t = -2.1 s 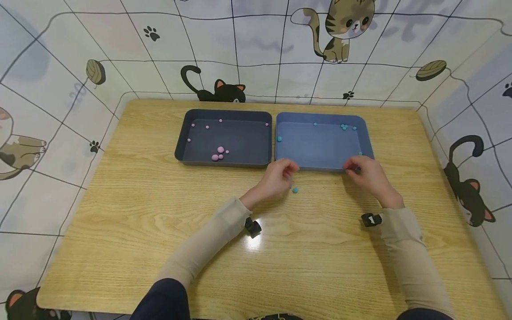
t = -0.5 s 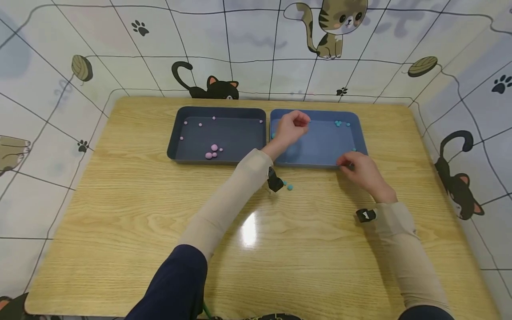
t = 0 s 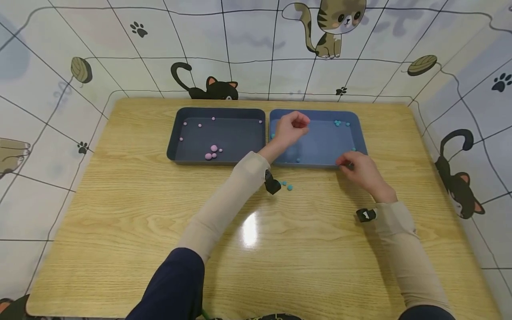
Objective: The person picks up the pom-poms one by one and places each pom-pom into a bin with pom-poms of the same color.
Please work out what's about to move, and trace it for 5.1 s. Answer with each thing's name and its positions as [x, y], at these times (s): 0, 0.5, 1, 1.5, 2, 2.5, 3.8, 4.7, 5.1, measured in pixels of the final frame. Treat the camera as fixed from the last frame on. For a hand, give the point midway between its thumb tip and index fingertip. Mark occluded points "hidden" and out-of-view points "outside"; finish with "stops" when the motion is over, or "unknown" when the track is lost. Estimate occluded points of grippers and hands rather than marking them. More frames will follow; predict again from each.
left hand: [312, 125] [306, 141] [297, 166] [291, 179] [289, 181] [287, 182] [299, 172] [313, 142] [318, 135]

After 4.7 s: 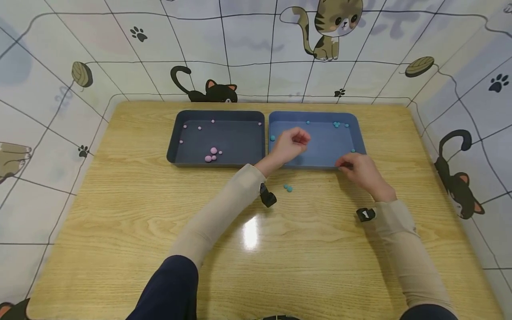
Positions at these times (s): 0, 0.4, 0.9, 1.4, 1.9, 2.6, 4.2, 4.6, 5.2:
left hand: [311, 143] [317, 136] [316, 131] [314, 133] [310, 146] [301, 174] [295, 185] [295, 185] [301, 177]

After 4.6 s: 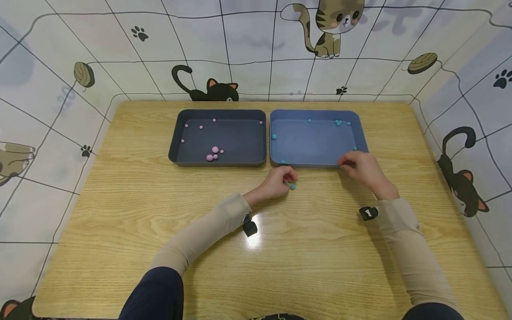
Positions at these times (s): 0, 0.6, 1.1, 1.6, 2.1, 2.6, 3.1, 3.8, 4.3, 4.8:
small teal pom-pom: [289, 184] hidden hidden hidden [299, 152] stops
left hand: [296, 184] [303, 176] [307, 160] [308, 148] [309, 143] [310, 155] [306, 174] [300, 183] [299, 185] [303, 178]

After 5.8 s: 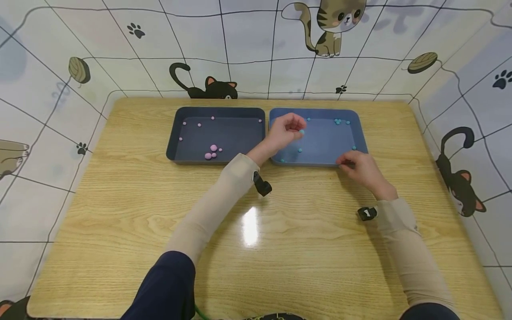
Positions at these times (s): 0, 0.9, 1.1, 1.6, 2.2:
larger teal pom-pom: [302, 132] [312, 108] [313, 109] [316, 107] [300, 156]
left hand: [308, 129] [318, 106] stops

